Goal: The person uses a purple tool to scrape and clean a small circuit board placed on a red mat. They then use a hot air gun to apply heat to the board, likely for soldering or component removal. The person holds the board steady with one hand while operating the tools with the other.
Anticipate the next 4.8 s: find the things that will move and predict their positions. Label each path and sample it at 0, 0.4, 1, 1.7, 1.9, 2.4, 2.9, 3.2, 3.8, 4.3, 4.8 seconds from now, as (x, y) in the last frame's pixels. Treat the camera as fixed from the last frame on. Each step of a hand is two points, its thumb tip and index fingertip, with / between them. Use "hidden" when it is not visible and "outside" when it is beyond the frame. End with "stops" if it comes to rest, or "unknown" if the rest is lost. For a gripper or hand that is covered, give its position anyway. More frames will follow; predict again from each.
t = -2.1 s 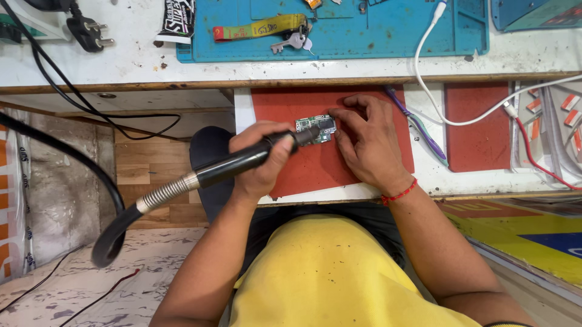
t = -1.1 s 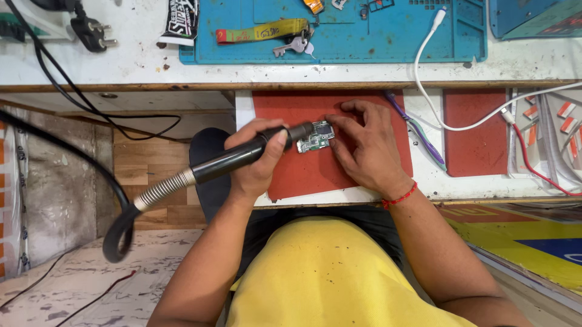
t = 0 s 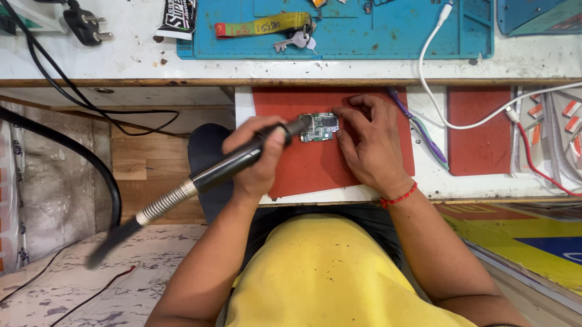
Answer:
black hot air gun: (229, 164) (232, 160) (224, 163) (230, 163) (233, 166) (229, 164) (226, 163) (229, 162) (234, 175) (235, 177) (232, 173)
small green circuit board: (319, 126) (318, 127) (332, 126) (329, 130) (329, 130) (329, 130) (327, 131) stops
left hand: (281, 134)/(282, 124) (286, 144)/(288, 134) (269, 128)/(273, 121) (281, 131)/(279, 120) (286, 136)/(287, 129) (281, 132)/(280, 123) (277, 134)/(280, 129) (283, 143)/(287, 135) (286, 152)/(282, 135) (290, 164)/(289, 145) (286, 154)/(283, 136)
right hand: (340, 133)/(336, 112) (324, 151)/(327, 112) (334, 142)/(344, 114) (335, 147)/(335, 117) (335, 146)/(335, 117) (339, 145)/(338, 115) (345, 137)/(344, 112) stops

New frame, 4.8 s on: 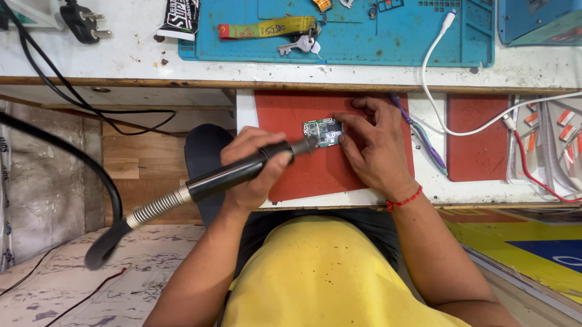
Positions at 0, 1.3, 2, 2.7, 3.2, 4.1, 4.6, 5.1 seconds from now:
black hot air gun: (231, 175) (238, 172) (244, 174) (237, 175) (234, 168) (240, 176) (239, 174) (234, 173)
left hand: (287, 157)/(284, 138) (296, 155)/(287, 138) (302, 162)/(292, 139) (295, 155)/(290, 140) (289, 150)/(285, 138) (299, 162)/(294, 147) (297, 157)/(291, 143) (290, 152)/(288, 143)
right hand: (343, 138)/(338, 116) (340, 142)/(338, 121) (338, 143)/(337, 122) (339, 139)/(346, 120) (331, 146)/(335, 111) (347, 141)/(338, 112) (349, 142)/(335, 115) (345, 139)/(339, 111)

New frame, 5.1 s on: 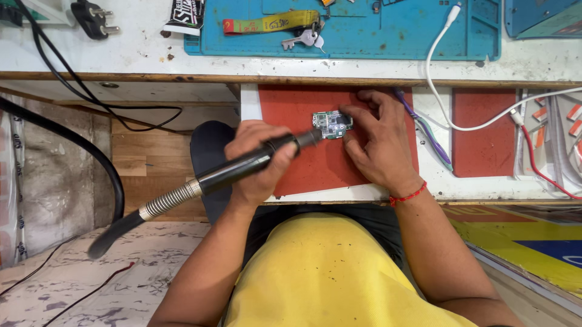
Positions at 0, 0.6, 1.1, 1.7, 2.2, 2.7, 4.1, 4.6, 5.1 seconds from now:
black hot air gun: (238, 169) (240, 167) (240, 167) (230, 166) (228, 165) (229, 162) (247, 165) (249, 169) (241, 165)
small green circuit board: (332, 124) (332, 124) (332, 124) (330, 127) (330, 127) (330, 126) (320, 137) stops
left hand: (294, 149)/(292, 139) (297, 151)/(293, 139) (298, 154)/(293, 140) (283, 142)/(280, 133) (280, 138)/(275, 128) (284, 137)/(279, 128) (303, 152)/(294, 136) (306, 153)/(297, 135) (295, 136)/(285, 127)

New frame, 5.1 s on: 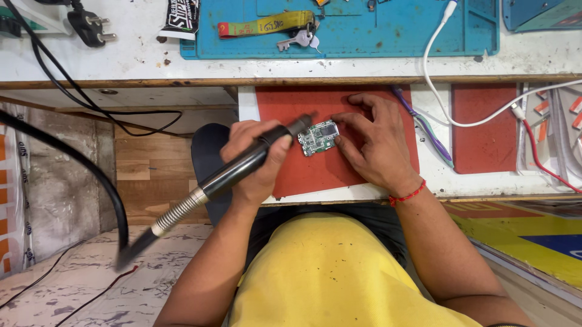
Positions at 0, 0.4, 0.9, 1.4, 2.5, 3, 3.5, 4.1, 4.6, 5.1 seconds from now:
black hot air gun: (236, 170) (236, 171) (237, 167) (234, 170) (231, 170) (235, 170) (220, 166) (230, 169) stops
small green circuit board: (319, 138) (318, 138) (319, 132) (319, 131) (326, 128) stops
left hand: (289, 139)/(280, 130) (292, 150)/(287, 137) (291, 145)/(282, 131) (289, 148)/(279, 132) (283, 142)/(275, 131) (289, 151)/(284, 140) (272, 145)/(270, 136) (289, 156)/(285, 143) stops

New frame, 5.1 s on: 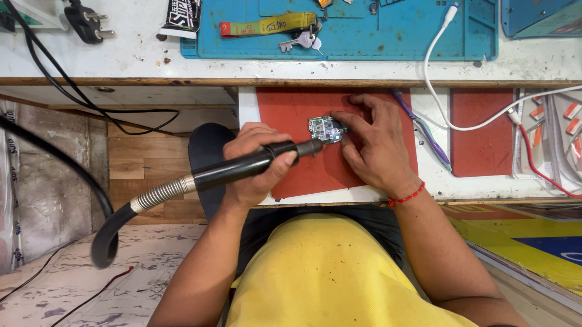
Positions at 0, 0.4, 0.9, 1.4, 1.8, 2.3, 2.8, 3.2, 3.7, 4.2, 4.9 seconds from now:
black hot air gun: (236, 169) (224, 166) (229, 167) (230, 171) (224, 166) (225, 166) (228, 166) (224, 166) (229, 166) (233, 165) (236, 167)
small green circuit board: (327, 129) (328, 130) (326, 127) (329, 127) (330, 135) (330, 134) (330, 133) (329, 128) (327, 130) (321, 138) (320, 139)
left hand: (295, 156)/(289, 143) (279, 141)/(273, 131) (285, 152)/(283, 144) (287, 156)/(285, 145) (279, 143)/(275, 135) (280, 145)/(276, 138) (284, 147)/(279, 138) (279, 141)/(272, 131) (286, 146)/(279, 133) (290, 149)/(285, 134) (295, 149)/(290, 140)
right hand: (349, 141)/(336, 114) (349, 141)/(336, 114) (330, 148)/(331, 112) (350, 140)/(335, 112) (348, 146)/(333, 117) (348, 145)/(334, 116) (349, 145)/(334, 117) (341, 143)/(341, 106) (347, 133)/(342, 110) (340, 140)/(333, 118) (339, 139)/(335, 117)

